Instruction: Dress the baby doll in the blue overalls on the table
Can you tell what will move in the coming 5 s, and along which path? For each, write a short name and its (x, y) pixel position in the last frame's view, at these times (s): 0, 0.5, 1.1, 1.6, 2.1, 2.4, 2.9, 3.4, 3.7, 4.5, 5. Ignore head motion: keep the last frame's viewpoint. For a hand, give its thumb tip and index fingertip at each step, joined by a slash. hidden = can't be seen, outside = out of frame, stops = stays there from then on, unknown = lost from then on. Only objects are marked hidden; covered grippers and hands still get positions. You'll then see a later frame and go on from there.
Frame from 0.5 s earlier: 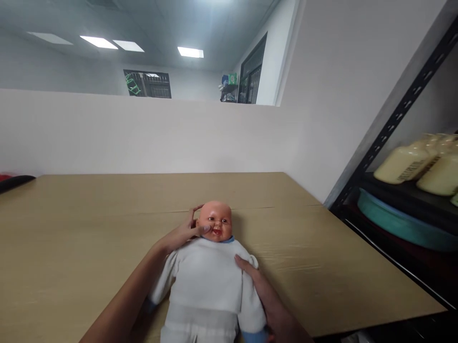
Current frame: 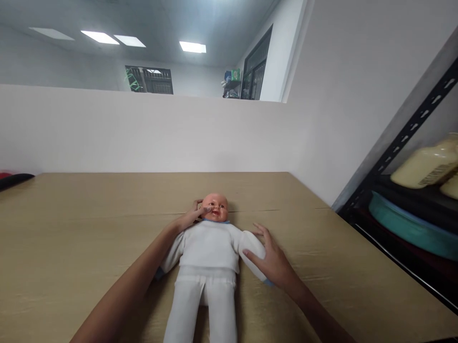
baby doll: (208, 265) (207, 234) stops
left hand: (212, 205)/(206, 203) (209, 191)/(204, 193) (209, 192)/(206, 195) outside unknown
right hand: (247, 251)/(254, 226) (245, 242)/(246, 226) (246, 240)/(246, 224) outside outside outside outside outside outside outside outside

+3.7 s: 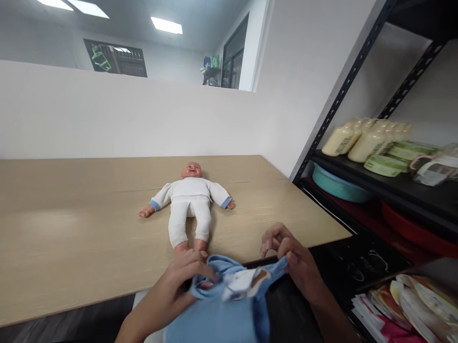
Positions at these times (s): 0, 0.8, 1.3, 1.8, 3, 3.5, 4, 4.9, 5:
blue baby overalls: (225, 305) (234, 290) (247, 290) (209, 290) (197, 249) (190, 246) (186, 258) (184, 264) (185, 262)
left hand: (210, 286)/(217, 283) (215, 276)/(219, 267) (219, 269)/(222, 256) (187, 292)/(187, 265) (194, 257)/(197, 231) (199, 260)/(197, 234) (170, 267)/(176, 251) (177, 265)/(177, 240) (179, 262)/(179, 240)
right hand: (287, 254)/(279, 274) (250, 226)/(253, 239) (241, 246)/(238, 237) (211, 275)/(200, 257) unknown

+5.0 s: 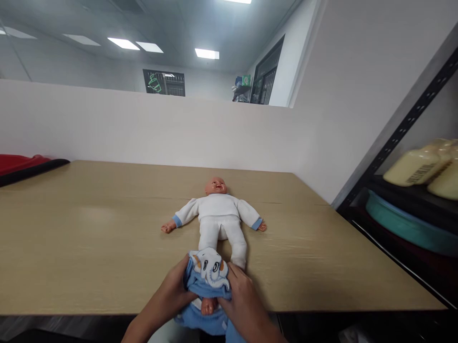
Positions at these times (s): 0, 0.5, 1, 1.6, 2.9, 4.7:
blue baby overalls: (208, 291) (207, 279) (210, 254) (215, 244) (223, 234) (225, 257)
left hand: (202, 290)/(204, 263) (207, 278)/(205, 258) (206, 255)/(208, 243) (202, 252)/(206, 242) (208, 207)/(209, 204) (218, 255)/(232, 254)
right hand: (225, 297)/(211, 273) (222, 289)/(209, 259) unknown

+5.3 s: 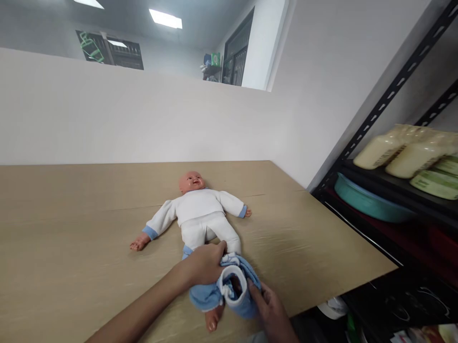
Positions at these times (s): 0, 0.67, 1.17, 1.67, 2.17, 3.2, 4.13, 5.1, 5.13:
baby doll: (203, 219) (203, 219) (206, 221) (204, 217) (202, 212) (196, 206) (196, 206) (199, 214) (199, 214)
blue baby overalls: (228, 285) (230, 275) (230, 269) (225, 249) (217, 237) (203, 229) (200, 230) (202, 236) (202, 235)
left hand: (231, 269)/(226, 264) (238, 254)/(238, 253) (238, 240)/(236, 244) (227, 226)/(225, 227) (216, 216)/(212, 219) (181, 211)/(178, 215) (182, 227)/(181, 214) (181, 219)/(183, 215) (182, 218)/(184, 214)
right hand: (248, 280)/(236, 276) (254, 265)/(247, 257) (249, 245)/(243, 245) (234, 219)/(231, 218) unknown

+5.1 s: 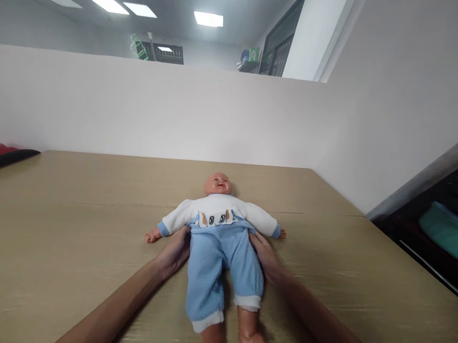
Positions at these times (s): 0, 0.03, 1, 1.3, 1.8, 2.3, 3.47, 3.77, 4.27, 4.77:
left hand: (199, 230)/(201, 225) (200, 229)/(203, 224) (203, 223)/(198, 229) (194, 220)/(194, 225) (192, 219)/(193, 220) (187, 216)/(189, 217) unknown
right hand: (246, 231)/(239, 227) (247, 230)/(239, 227) (252, 234)/(249, 231) (254, 231)/(255, 227) (243, 213)/(241, 205) (182, 214)/(174, 217) (184, 206)/(187, 212) (192, 200)/(192, 203) (183, 208)/(189, 208) (212, 197)/(212, 194)

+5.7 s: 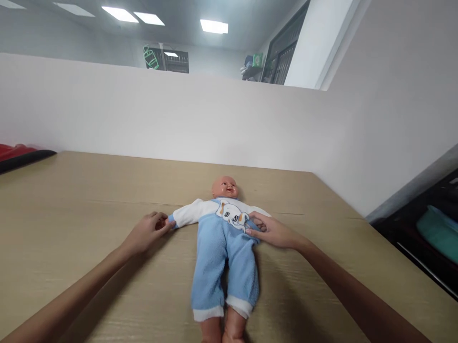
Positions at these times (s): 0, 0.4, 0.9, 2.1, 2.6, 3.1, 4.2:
blue baby overalls: (226, 252) (225, 255) (224, 254) (223, 253) (222, 254) (220, 259) (225, 250)
left hand: (175, 222)/(168, 227) (230, 218)/(231, 211) (252, 223)/(258, 223) (248, 201)/(247, 203) (246, 199)/(244, 200) (237, 197)/(239, 197) (203, 221)/(202, 222)

